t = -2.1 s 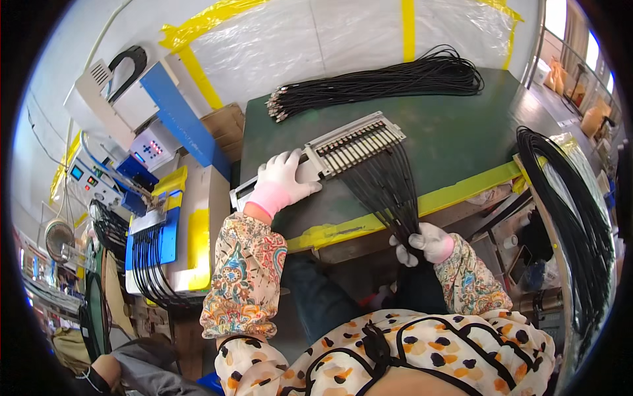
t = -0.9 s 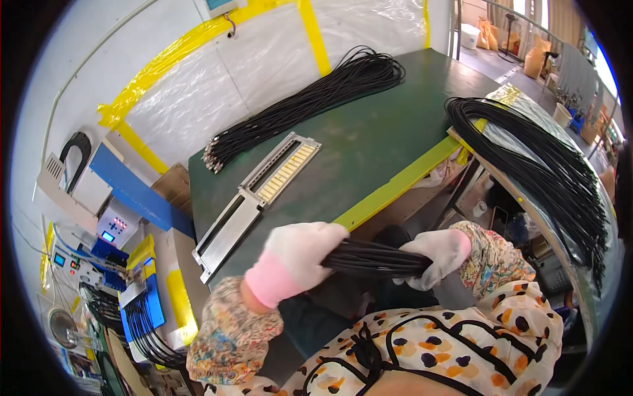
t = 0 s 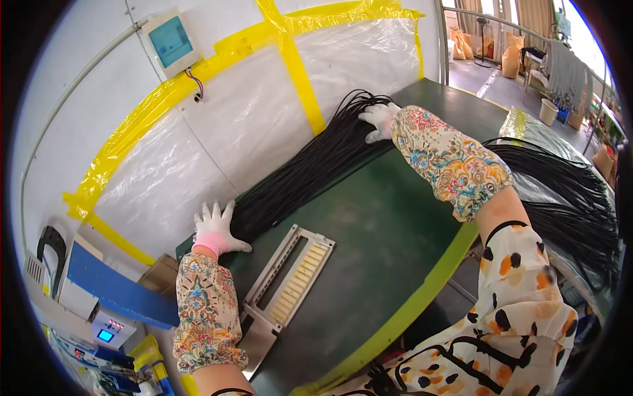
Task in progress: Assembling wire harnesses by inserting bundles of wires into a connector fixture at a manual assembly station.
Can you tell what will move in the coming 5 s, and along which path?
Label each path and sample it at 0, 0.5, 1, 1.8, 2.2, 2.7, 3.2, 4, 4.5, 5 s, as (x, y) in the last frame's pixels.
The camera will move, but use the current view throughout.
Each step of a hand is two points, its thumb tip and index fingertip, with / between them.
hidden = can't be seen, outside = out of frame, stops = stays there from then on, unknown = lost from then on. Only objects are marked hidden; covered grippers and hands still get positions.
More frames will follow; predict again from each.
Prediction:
large black cable bundle: (302, 173) (317, 168) (383, 241) (404, 252) (411, 280) (403, 285) (408, 284) (402, 280) (405, 274) (409, 270)
roll of clear wrapping film: (507, 256) (507, 256) (507, 256) (507, 256) (507, 256) (507, 256) (507, 256) (495, 244) (483, 308) (469, 329)
left hand: (245, 250)/(226, 200) (236, 216)/(217, 207) (286, 184)/(270, 174) (388, 386)/(392, 374) (418, 348)/(426, 319) (432, 378)/(435, 365) (444, 361)/(462, 325) (449, 358)/(453, 340) (451, 346)/(448, 319) (457, 345)/(460, 334)
right hand: (369, 143)/(361, 116) (372, 171)/(383, 153) (459, 240)/(461, 204) (491, 232)/(470, 235) (475, 324)/(457, 311) (468, 354)/(443, 351) (444, 371)/(427, 364) (490, 248)/(498, 236) (482, 310)/(472, 274) (463, 338)/(461, 286)

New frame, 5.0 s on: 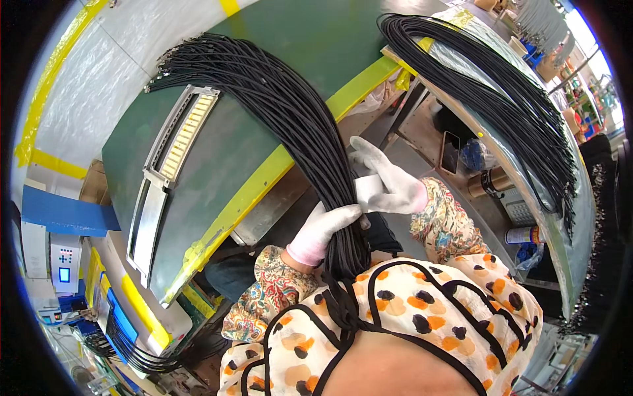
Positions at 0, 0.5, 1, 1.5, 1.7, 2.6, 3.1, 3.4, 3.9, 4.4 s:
large black cable bundle: (297, 119) (290, 108) (280, 107) (285, 127) (288, 125) (288, 129) (284, 116) (278, 109) (282, 123) (276, 129)
roll of clear wrapping film: (369, 191) (298, 213) (282, 255) (377, 125) (391, 138) (356, 191) (290, 237) (273, 244) (280, 227) hidden
left hand: (356, 209)/(364, 200) (348, 218)/(343, 193) (359, 238)/(366, 219) (349, 235)/(350, 201) (346, 233)/(349, 195) (332, 221)/(360, 216) (346, 229)/(352, 214) (347, 225)/(353, 207) (345, 227)/(350, 213) (332, 230)/(345, 215)
right hand: (367, 206)/(356, 137) (318, 230)/(297, 180) (321, 248)/(283, 215) (417, 130)/(362, 103) (422, 149)/(385, 109) (383, 202)/(350, 145) (314, 236)/(284, 195) (303, 222)/(271, 195) (319, 217)/(302, 230) (318, 185)/(311, 196)

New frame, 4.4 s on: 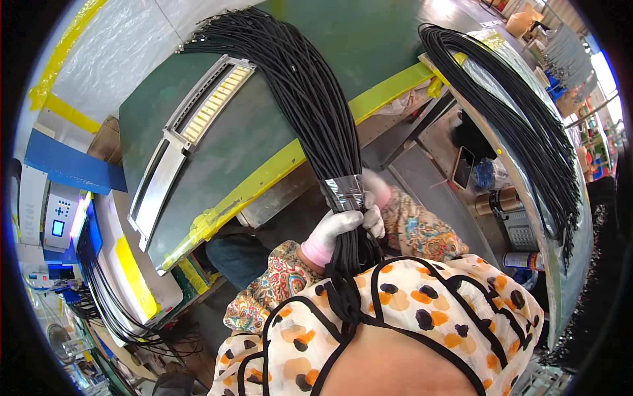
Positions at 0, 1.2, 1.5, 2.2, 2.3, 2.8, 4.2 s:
large black cable bundle: (315, 109) (314, 99) (315, 106) (318, 108) (321, 108) (326, 104) (313, 108)
roll of clear wrapping film: hidden (316, 197) (316, 199) (375, 184) (379, 184) (403, 179) hidden
left hand: (356, 217)/(368, 206) (362, 218)/(370, 206) (364, 218)/(372, 204) (363, 220)/(379, 216) (361, 214)/(380, 212) (363, 186)/(385, 179) (372, 184)/(381, 165)
right hand: (341, 175)/(331, 184) (350, 166)/(342, 143) (343, 219)/(326, 189) (375, 188)/(373, 173) (378, 191)/(377, 171) (406, 175)/(397, 161) (450, 150)/(457, 148)

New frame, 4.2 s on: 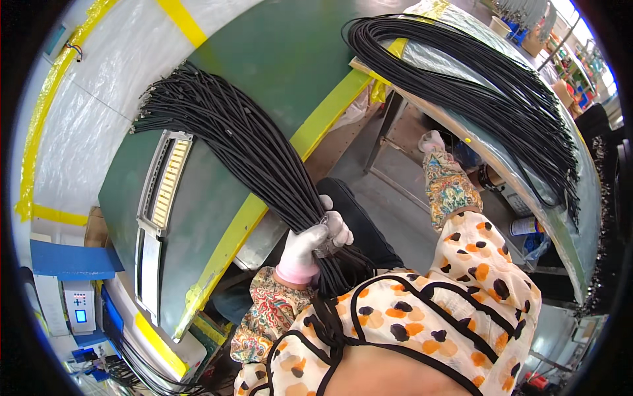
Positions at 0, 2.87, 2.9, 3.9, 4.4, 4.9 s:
large black cable bundle: (255, 158) (587, 215) (582, 206) (605, 232) stops
hinged metal connector fixture: (153, 226) (153, 226) (153, 226) (153, 226) (161, 256) (167, 258)
left hand: (323, 229)/(333, 201) (523, 312)/(505, 303) (509, 329)/(494, 316) unknown
right hand: (422, 135)/(428, 129) (586, 175)/(579, 172) (585, 176)/(578, 173) (363, 37)/(375, 32) (375, 26)/(377, 25) (398, 14)/(389, 13)

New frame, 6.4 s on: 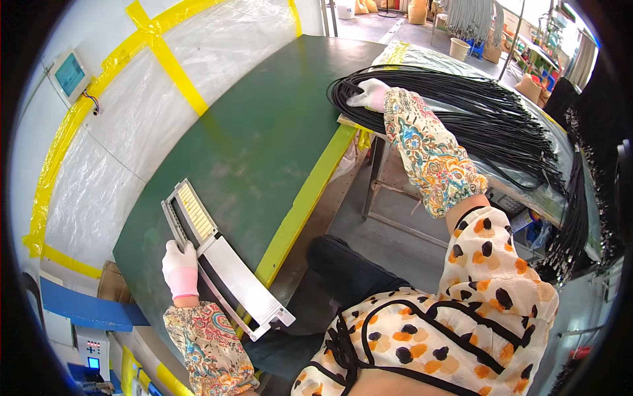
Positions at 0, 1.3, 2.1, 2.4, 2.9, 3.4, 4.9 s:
hinged metal connector fixture: (213, 249) (229, 254) (229, 254) (229, 254) (229, 254) (229, 254) (215, 252)
small looped black cable bundle: hidden (377, 187) (397, 159) (383, 162) (337, 142) (264, 269) (295, 123)
left hand: (186, 244)/(177, 249) (338, 146)/(345, 148) (314, 213)/(333, 206) (200, 245)/(215, 247) (115, 266)/(121, 263) (42, 166)/(61, 141) (198, 222)/(181, 215)
right hand: (345, 104)/(350, 99) (386, 180)/(388, 168) (420, 154)/(411, 130) (443, 137)/(437, 125) (428, 108)/(419, 92) (390, 290)/(393, 289) (250, 141)/(247, 142)

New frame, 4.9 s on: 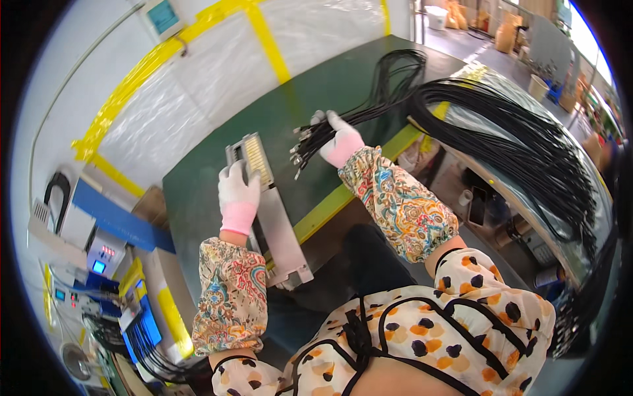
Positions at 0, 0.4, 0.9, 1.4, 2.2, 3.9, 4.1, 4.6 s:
small looped black cable bundle: (376, 107) (336, 107) (332, 106) (315, 120) (326, 118) (323, 122) (326, 121) (328, 123)
left hand: (259, 172)/(244, 161) (241, 198)/(235, 193) (225, 191)/(227, 191) (227, 186)/(229, 192) (232, 181)/(230, 180) (232, 191)/(242, 173) (236, 187)/(244, 172) (236, 196)/(246, 179)
right hand: (329, 112)/(326, 112) (262, 127)/(261, 134) (266, 159)/(263, 151) (259, 170)/(257, 165) (266, 170)/(262, 165) (262, 160)/(257, 157) (263, 159)/(257, 156) (264, 166)/(259, 162)

